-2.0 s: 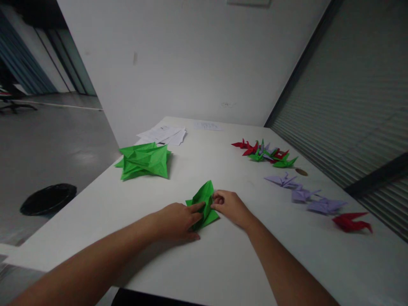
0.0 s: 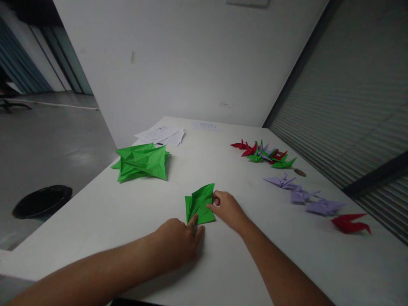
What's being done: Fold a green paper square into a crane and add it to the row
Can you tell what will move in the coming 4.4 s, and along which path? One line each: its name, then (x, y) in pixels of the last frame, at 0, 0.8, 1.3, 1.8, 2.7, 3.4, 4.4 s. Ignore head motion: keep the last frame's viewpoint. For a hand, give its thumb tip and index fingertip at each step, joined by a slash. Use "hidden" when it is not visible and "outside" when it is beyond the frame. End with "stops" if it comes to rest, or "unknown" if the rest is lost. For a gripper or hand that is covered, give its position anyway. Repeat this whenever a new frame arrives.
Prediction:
partly folded green origami paper: (200, 205) (201, 203) (206, 207) (205, 207) (206, 208) (207, 208) (209, 206)
left hand: (196, 257)/(203, 229) (208, 250)/(206, 219) (205, 255)/(208, 226) (203, 252)/(206, 229) (202, 252)/(207, 231) (203, 254)/(206, 234) (202, 224)/(204, 223)
right hand: (209, 205)/(214, 205) (208, 203)/(213, 207) (213, 196)/(217, 203) (218, 191)/(223, 201) (221, 190)/(221, 194) (223, 191)/(223, 195) (213, 207)/(215, 200)

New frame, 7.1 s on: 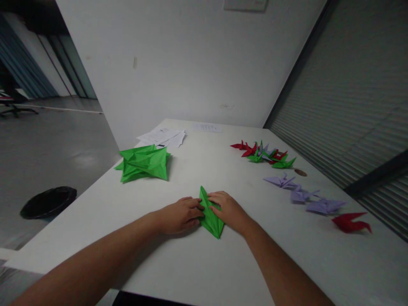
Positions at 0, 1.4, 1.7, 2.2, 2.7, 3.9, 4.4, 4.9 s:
partly folded green origami paper: (210, 214) (209, 223) (209, 222) (208, 216) (208, 215) (205, 205) (205, 204) (204, 197)
left hand: (198, 224)/(204, 221) (196, 227)/(204, 216) (199, 230)/(206, 227) (199, 243)/(209, 230) (197, 248)/(206, 235) (197, 238)/(205, 234) (198, 240)/(207, 239) (199, 210)/(202, 200)
right hand: (211, 207)/(204, 201) (210, 216)/(201, 199) (208, 215)/(200, 199) (209, 209)/(204, 196) (211, 208)/(206, 195) (216, 199)/(213, 195) (212, 205)/(210, 196) (214, 199)/(210, 188)

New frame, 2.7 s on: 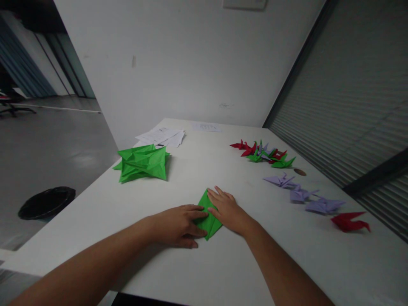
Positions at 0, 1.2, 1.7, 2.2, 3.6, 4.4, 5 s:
partly folded green origami paper: (207, 215) (204, 205) (205, 205) (203, 197) (191, 198) (191, 202) (198, 210)
left hand: (196, 249)/(206, 236) (196, 238)/(204, 234) (197, 241)/(206, 239) (198, 210)/(201, 200) (193, 192)/(192, 185) (194, 195)/(194, 189) (199, 203)/(202, 198)
right hand: (210, 208)/(205, 195) (215, 199)/(212, 195) (211, 205)/(209, 196) (213, 199)/(210, 188) (207, 219)/(198, 200) (203, 226)/(197, 206) (204, 205)/(206, 191)

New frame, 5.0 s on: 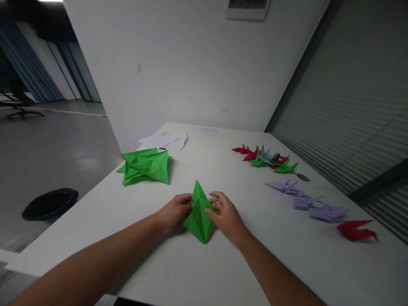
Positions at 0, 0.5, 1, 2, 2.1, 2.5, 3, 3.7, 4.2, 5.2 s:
partly folded green origami paper: (200, 215) (206, 216) stops
left hand: (201, 208)/(204, 202) (198, 221)/(208, 214) (201, 240)/(211, 224) (198, 237)/(206, 233) (199, 235)/(203, 235) (199, 240)/(198, 242) (199, 244)/(209, 233) (198, 247)/(202, 244) (198, 251)/(205, 252) (201, 221)/(202, 202)
right hand: (206, 210)/(208, 196) (210, 210)/(211, 198) (220, 212)/(214, 206) (213, 219)/(210, 221) (213, 219)/(211, 221) (213, 216)/(213, 218) (214, 216)/(213, 213) (216, 213)/(220, 212) (217, 211)/(223, 208) (211, 229)/(208, 227)

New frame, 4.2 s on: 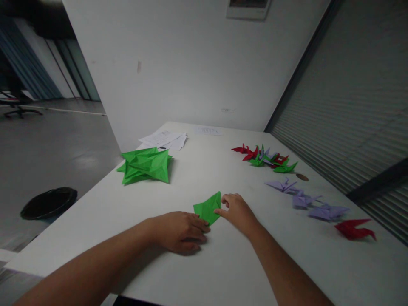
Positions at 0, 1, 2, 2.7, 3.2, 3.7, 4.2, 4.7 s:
left hand: (199, 250)/(205, 251) (201, 221)/(203, 202) (194, 211)/(203, 213) (199, 226)/(208, 216) (203, 232)/(209, 204) (199, 226)/(201, 216) (196, 222)/(200, 210) (198, 223)/(201, 209)
right hand: (217, 210)/(223, 207) (211, 228)/(208, 226) (211, 234)/(206, 229) (215, 227)/(211, 228) (213, 231)/(209, 225) (214, 229)/(211, 225) (215, 223)/(211, 222) (221, 216)/(214, 216)

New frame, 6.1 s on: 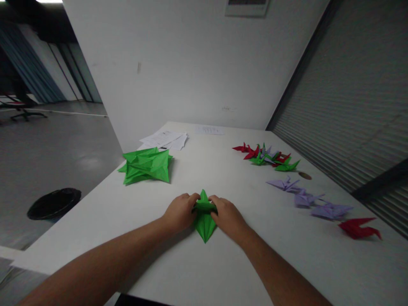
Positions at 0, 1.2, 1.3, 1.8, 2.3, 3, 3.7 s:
left hand: (192, 210)/(199, 200) (193, 217)/(198, 204) (193, 217)/(198, 204) (193, 214)/(198, 202) (197, 219)/(200, 221) (202, 248)/(204, 218) (204, 249)/(204, 217)

